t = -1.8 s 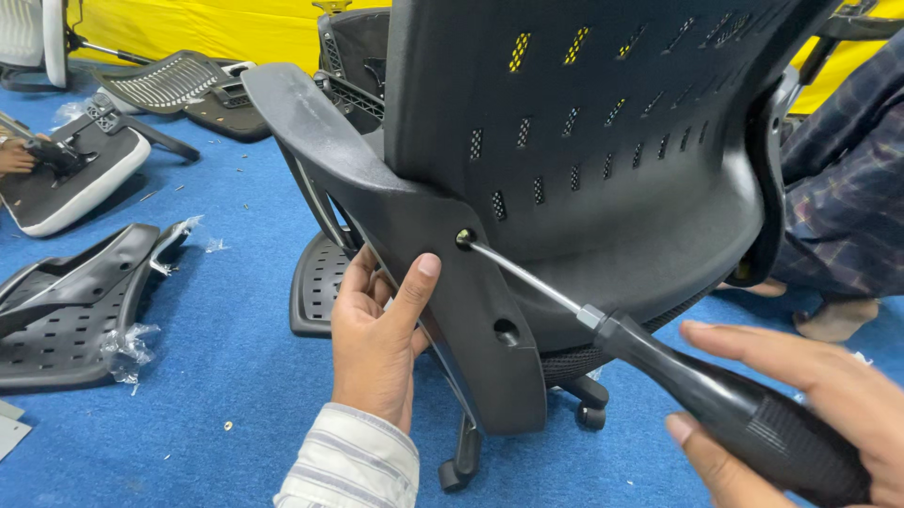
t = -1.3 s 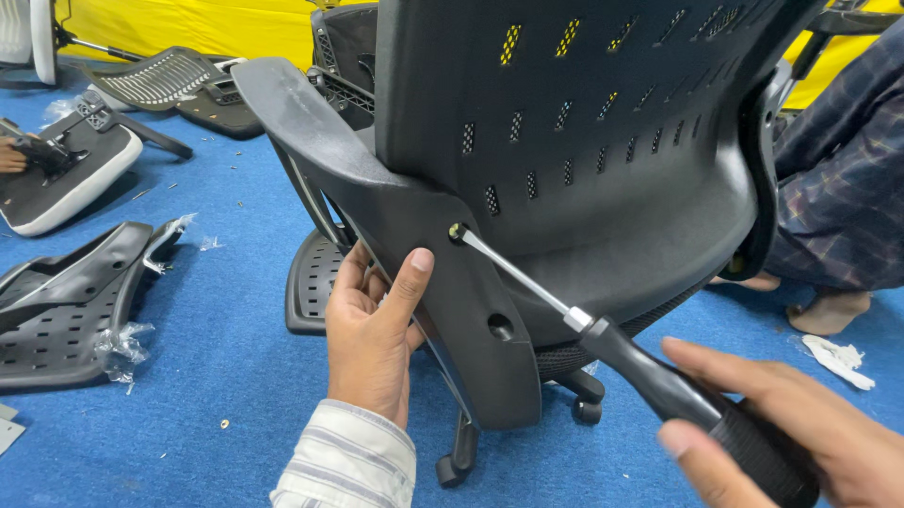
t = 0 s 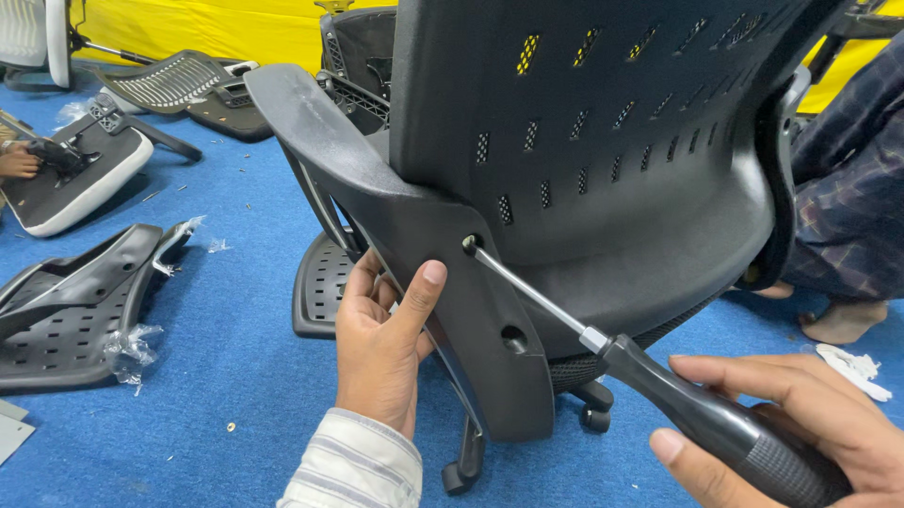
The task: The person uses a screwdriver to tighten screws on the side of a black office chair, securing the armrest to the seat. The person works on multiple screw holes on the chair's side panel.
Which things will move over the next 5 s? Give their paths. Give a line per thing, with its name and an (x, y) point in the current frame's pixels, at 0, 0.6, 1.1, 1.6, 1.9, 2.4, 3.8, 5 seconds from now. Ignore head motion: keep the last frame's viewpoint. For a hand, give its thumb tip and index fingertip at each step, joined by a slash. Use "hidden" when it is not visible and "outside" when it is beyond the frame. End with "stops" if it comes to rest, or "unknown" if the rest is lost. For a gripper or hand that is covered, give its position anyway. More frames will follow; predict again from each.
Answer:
black-handled screwdriver: (646, 375) (645, 385) (642, 338) (582, 354) (579, 347) (571, 340) (603, 391) (589, 341)
small brass screw: (469, 243) (469, 243) (469, 243) (469, 243) (469, 243) (469, 243) (464, 271) (465, 328)
left hand: (442, 261)/(405, 239) (443, 261)/(404, 238) (421, 250)/(415, 242) (393, 247)/(389, 226) (422, 263)/(369, 225) (436, 273)/(365, 232) (455, 282)/(454, 247) (449, 331)/(439, 327)
right hand: (659, 422)/(688, 365) (694, 447)/(687, 365) (686, 390)/(696, 321) (614, 429)/(613, 340) (604, 418)/(608, 334) (604, 420)/(592, 347) (625, 469)/(631, 390) (611, 413)/(599, 345)

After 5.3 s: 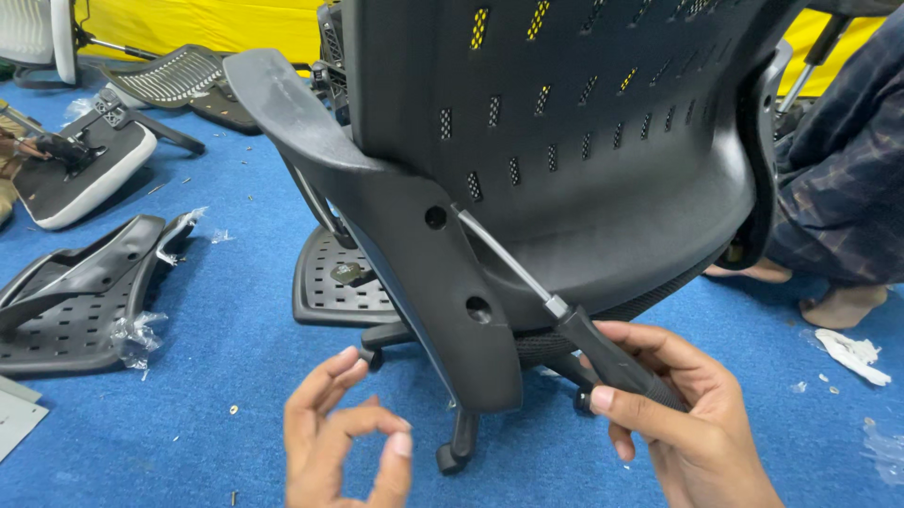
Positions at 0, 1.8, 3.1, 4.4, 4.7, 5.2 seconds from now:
black-handled screwdriver: (583, 336) (632, 288) (801, 380) (897, 410) outside (884, 316)
black office chair: (569, 192) (511, 221) (444, 232) (450, 187) (445, 181) (458, 175)
left hand: (404, 423)/(399, 416) (278, 39)/outside (593, 318)/(582, 216) (589, 302)/(625, 221) (576, 301)/(609, 224) (595, 304)/(628, 218)
right hand: (602, 395)/(594, 335) (640, 346)/(645, 298) (836, 441)/(879, 403) outside outside (900, 348)/outside

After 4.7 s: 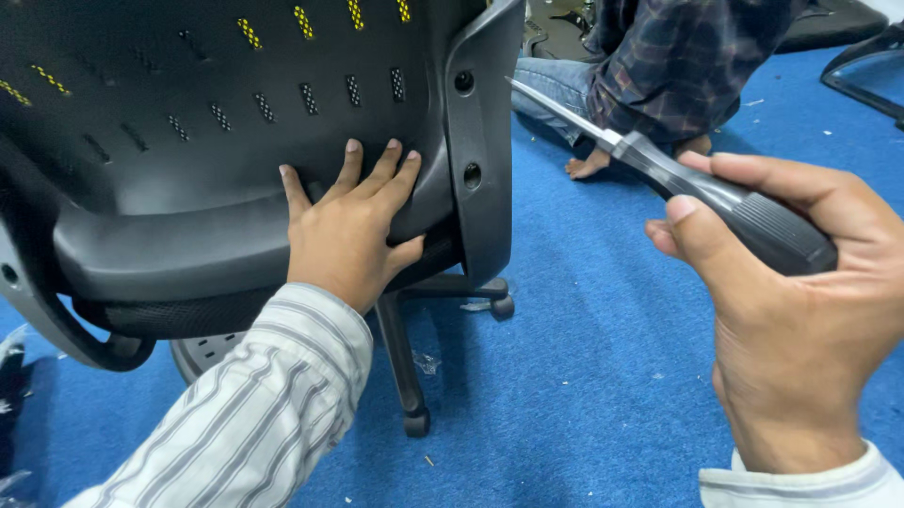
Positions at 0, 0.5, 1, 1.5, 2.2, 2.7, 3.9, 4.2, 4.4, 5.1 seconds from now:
black-handled screwdriver: (653, 164) (599, 153) (567, 151) (607, 158) (578, 143) (600, 128) (606, 212) (593, 202) (591, 202) (586, 205)
black office chair: (243, 172) (255, 162) (268, 171) stops
left hand: (420, 245)/(416, 160) (437, 241)/(431, 148) (475, 52)/(449, 9) (507, 34)/(502, 19) (477, 62)/(485, 32) (496, 100)/(482, 92) (481, 114)/(460, 78) (481, 127)/(465, 95) stops
right hand: (683, 185)/(719, 163) (616, 176)/(645, 151) (588, 179)/(595, 194) (675, 150)/(610, 211) (575, 182)/(628, 154) (617, 155)/(635, 148) (649, 212)/(646, 275) (643, 193)/(623, 254) (636, 194)/(632, 262) (614, 206)/(601, 257)

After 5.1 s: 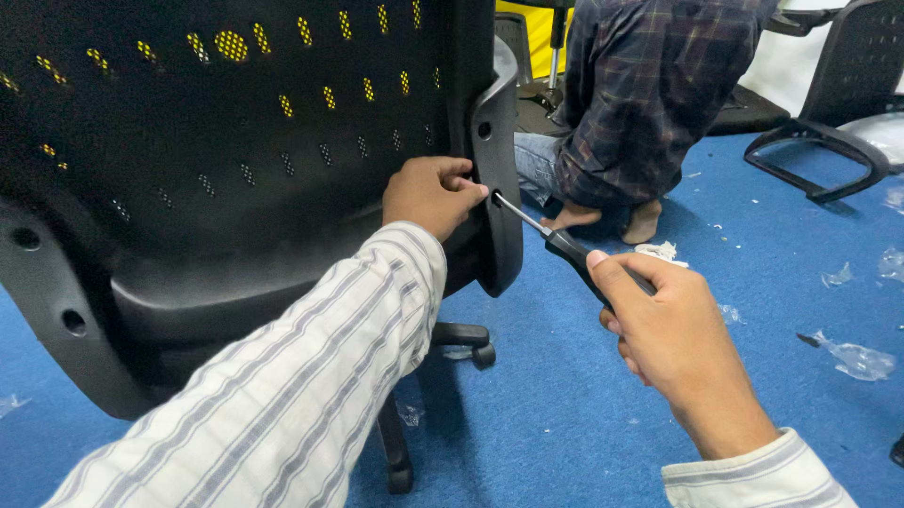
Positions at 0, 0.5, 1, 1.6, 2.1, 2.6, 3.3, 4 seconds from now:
black-handled screwdriver: (569, 250) (573, 248) (573, 247) (563, 250) (544, 239) (557, 244) (562, 254) (542, 299)
black office chair: (298, 222) (298, 222) (298, 222) (298, 222) (298, 222) (298, 222) (297, 211) (264, 227)
left hand: (482, 193)/(468, 163) (480, 185)/(467, 158) (480, 188)/(469, 159) (483, 192)/(472, 159) (482, 194)/(469, 157) (499, 145)/(469, 116) (491, 144)/(468, 125) (460, 171)/(448, 155)
right hand: (591, 251)/(583, 292) (600, 243)/(607, 308) (606, 240)/(614, 306) (590, 267)/(592, 281) (557, 259)/(575, 277) (572, 256)/(578, 285) (586, 267)/(569, 293) (569, 322)/(565, 375)

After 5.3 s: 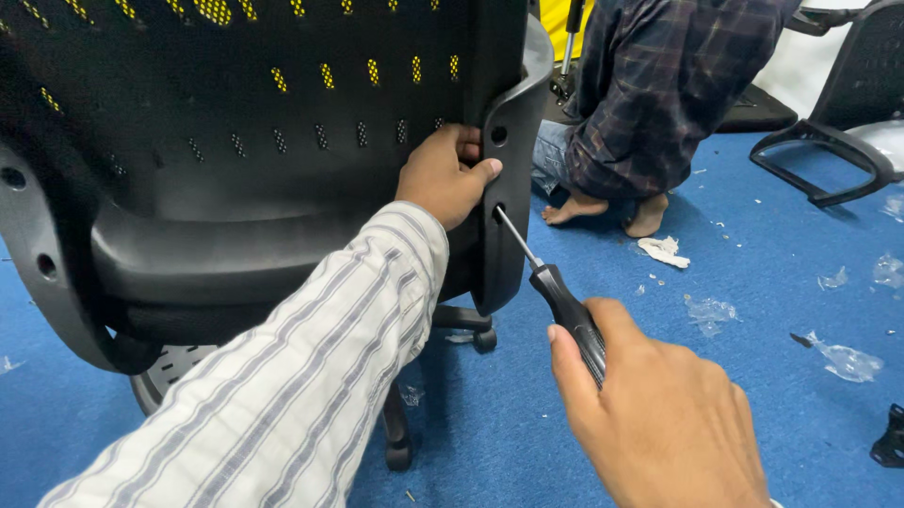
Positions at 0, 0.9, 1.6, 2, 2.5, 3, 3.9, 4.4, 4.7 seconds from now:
black-handled screwdriver: (552, 288) (563, 279) (569, 294) (564, 286) (557, 290) (551, 294) (563, 283) (566, 287) (554, 275)
black office chair: (282, 198) (290, 195) (290, 195) (290, 195) (290, 195) (290, 195) (295, 222) (300, 230) (289, 221)
left hand: (496, 168)/(478, 140) (496, 171)/(477, 142) (498, 167)/(481, 138) (499, 164)/(481, 136) (499, 166)/(482, 136) (498, 170)/(481, 139) (488, 154)/(466, 138) (487, 167)/(464, 153) (484, 160)/(461, 149)
right hand: (566, 341)/(600, 325) (592, 301)/(586, 338) (582, 333)/(592, 305) (576, 329)/(590, 302) (564, 338)/(582, 314) (560, 306)/(551, 333) (570, 301)/(562, 306) (579, 307)/(568, 294) (570, 300)/(562, 290)

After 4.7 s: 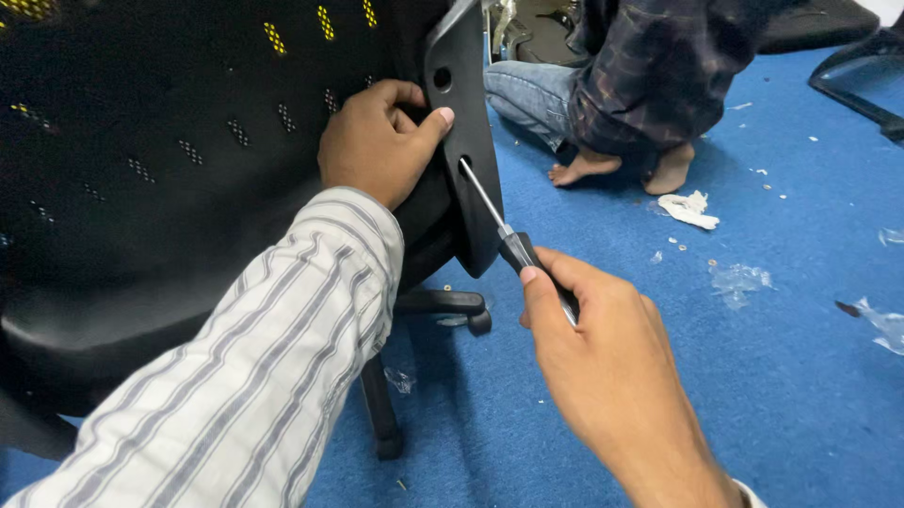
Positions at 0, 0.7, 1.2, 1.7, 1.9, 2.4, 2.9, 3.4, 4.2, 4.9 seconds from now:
black-handled screwdriver: (518, 251) (504, 257) (501, 259) (514, 256) (541, 242) (539, 273) (534, 256) (553, 272) (546, 274) (543, 274)
black office chair: (226, 205) (223, 213) (215, 219) stops
left hand: (444, 121)/(419, 110) (448, 125)/(425, 113) (441, 127)/(423, 113) (437, 127)/(420, 117) (438, 130)/(419, 116) (443, 142)/(424, 126) (442, 143)/(424, 125) (442, 143)/(421, 126) (425, 150)/(416, 130) (439, 164)/(416, 141)
right hand: (534, 280)/(530, 267) (504, 281)/(533, 293) (522, 256)/(486, 288) (512, 287)/(544, 281) (545, 273)/(579, 272) (586, 293)/(565, 323) (549, 299)/(577, 265) (558, 299)/(575, 298) (553, 291)/(565, 328) (544, 303)/(559, 332)

